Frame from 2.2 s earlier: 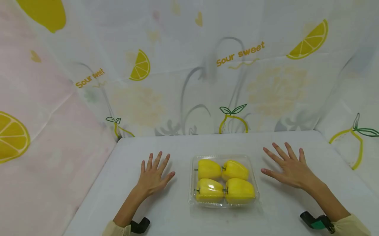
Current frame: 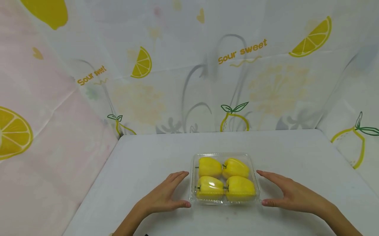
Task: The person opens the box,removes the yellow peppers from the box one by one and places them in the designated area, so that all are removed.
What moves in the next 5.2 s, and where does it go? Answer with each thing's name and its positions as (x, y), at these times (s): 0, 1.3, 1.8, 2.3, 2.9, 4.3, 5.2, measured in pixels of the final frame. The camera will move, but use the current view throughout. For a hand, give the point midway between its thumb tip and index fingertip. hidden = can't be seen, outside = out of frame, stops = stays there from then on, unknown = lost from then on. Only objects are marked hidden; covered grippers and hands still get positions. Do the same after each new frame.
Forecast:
right hand: (257, 188) (254, 188) (255, 189) (255, 189) (256, 194) (260, 204) (263, 189)

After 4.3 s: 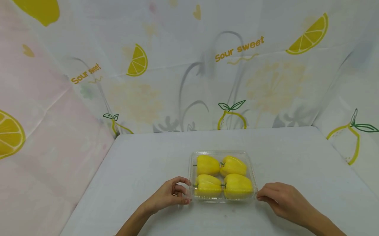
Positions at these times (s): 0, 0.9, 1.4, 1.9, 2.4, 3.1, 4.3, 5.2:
right hand: (257, 202) (261, 187) (260, 162) (259, 149) (253, 136) (243, 143) (241, 153) (245, 159)

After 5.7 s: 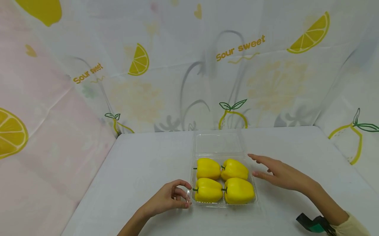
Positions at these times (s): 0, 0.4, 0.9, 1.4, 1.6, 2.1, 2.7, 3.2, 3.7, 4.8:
left hand: (187, 198) (188, 198) (188, 197) (187, 197) (187, 197) (187, 196) (192, 189) (199, 191) (202, 190) (201, 187)
right hand: (248, 165) (251, 172) (254, 179) (253, 186) stops

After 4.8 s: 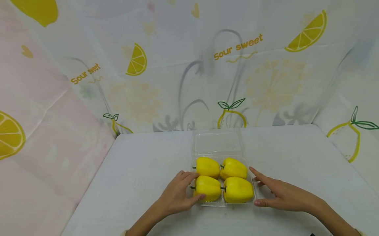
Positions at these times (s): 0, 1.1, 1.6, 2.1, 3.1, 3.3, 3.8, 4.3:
yellow bell pepper: (207, 188) (203, 184) (194, 178) (184, 172) (173, 168) (173, 169) stops
left hand: (200, 186) (193, 182) (183, 177) (172, 172) (163, 168) (164, 169) stops

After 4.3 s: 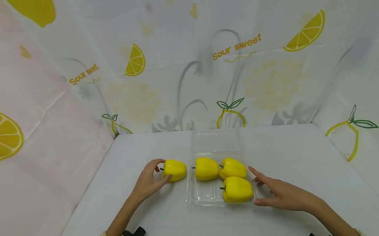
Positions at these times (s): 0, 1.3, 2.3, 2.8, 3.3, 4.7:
left hand: (165, 170) (166, 167) (164, 164) (167, 166) (175, 172) (210, 185)

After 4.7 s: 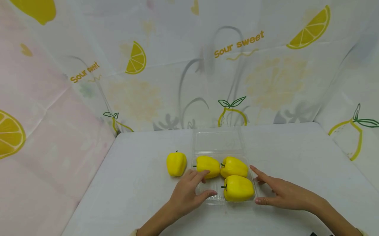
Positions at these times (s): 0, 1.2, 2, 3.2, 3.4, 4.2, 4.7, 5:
left hand: (211, 184) (229, 191) (232, 190) (232, 190) (231, 189) (231, 189) (229, 184) (227, 184)

